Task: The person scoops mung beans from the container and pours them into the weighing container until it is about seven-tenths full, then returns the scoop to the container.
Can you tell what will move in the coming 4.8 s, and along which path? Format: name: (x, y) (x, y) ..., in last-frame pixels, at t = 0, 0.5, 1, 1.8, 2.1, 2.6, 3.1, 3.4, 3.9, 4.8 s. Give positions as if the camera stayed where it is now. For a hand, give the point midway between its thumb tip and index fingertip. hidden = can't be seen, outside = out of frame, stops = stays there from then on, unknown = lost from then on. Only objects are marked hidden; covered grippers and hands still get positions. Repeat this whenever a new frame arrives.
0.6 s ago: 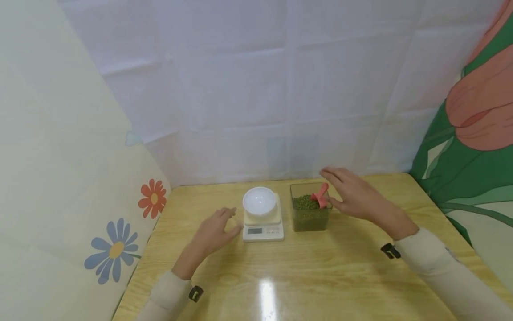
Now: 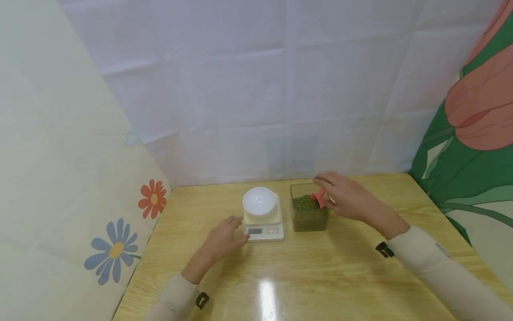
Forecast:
left hand: (247, 229) (249, 234) (251, 241) stops
right hand: (322, 192) (319, 196) (322, 201) (324, 203) (322, 202) (323, 200) (325, 203) (326, 197) stops

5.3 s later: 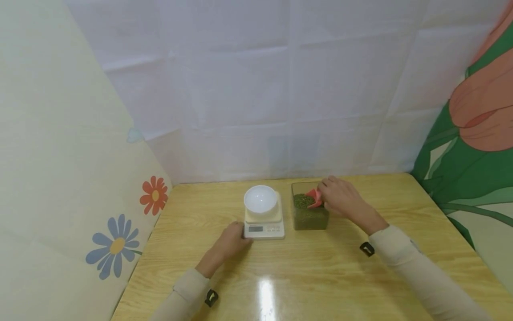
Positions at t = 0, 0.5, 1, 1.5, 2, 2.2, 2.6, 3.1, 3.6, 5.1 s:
right hand: (328, 196) (327, 196) (326, 196) (322, 197) stops

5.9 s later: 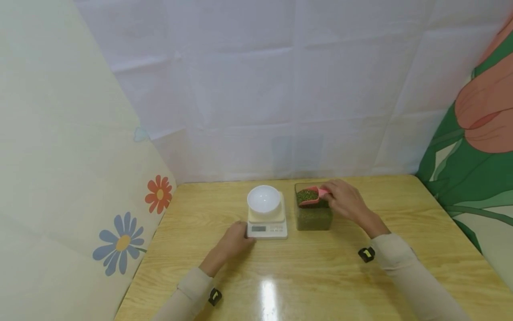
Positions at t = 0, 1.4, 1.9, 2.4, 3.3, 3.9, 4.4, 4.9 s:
red plastic scoop: (311, 195) (315, 189) (316, 187) (311, 186) (295, 183) (288, 184) (283, 186) (282, 188)
right hand: (324, 194) (331, 190) (331, 189) (327, 186) (311, 183) (303, 184) (297, 186) (295, 187)

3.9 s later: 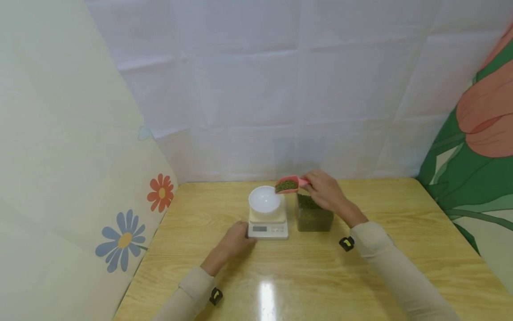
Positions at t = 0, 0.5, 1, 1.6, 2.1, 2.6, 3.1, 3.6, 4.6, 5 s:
right hand: (305, 184) (298, 186) (297, 188) (297, 188) (297, 189) (296, 190) (296, 190) (295, 190) (301, 189) (307, 188)

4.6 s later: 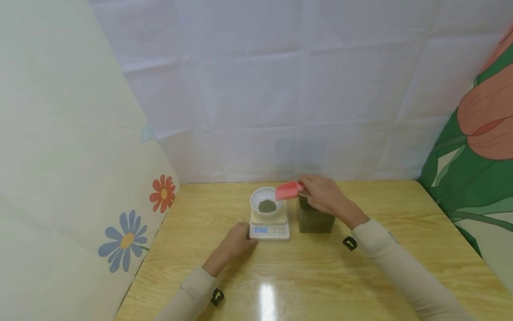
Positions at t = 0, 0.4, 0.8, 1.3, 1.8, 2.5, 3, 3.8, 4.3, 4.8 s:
red plastic scoop: (289, 190) (293, 189) (300, 188) (309, 189) (318, 188) (327, 191) (326, 195) (323, 198) stops
right hand: (302, 190) (307, 189) (315, 189) (324, 188) (334, 187) (341, 191) (340, 193) (335, 196) stops

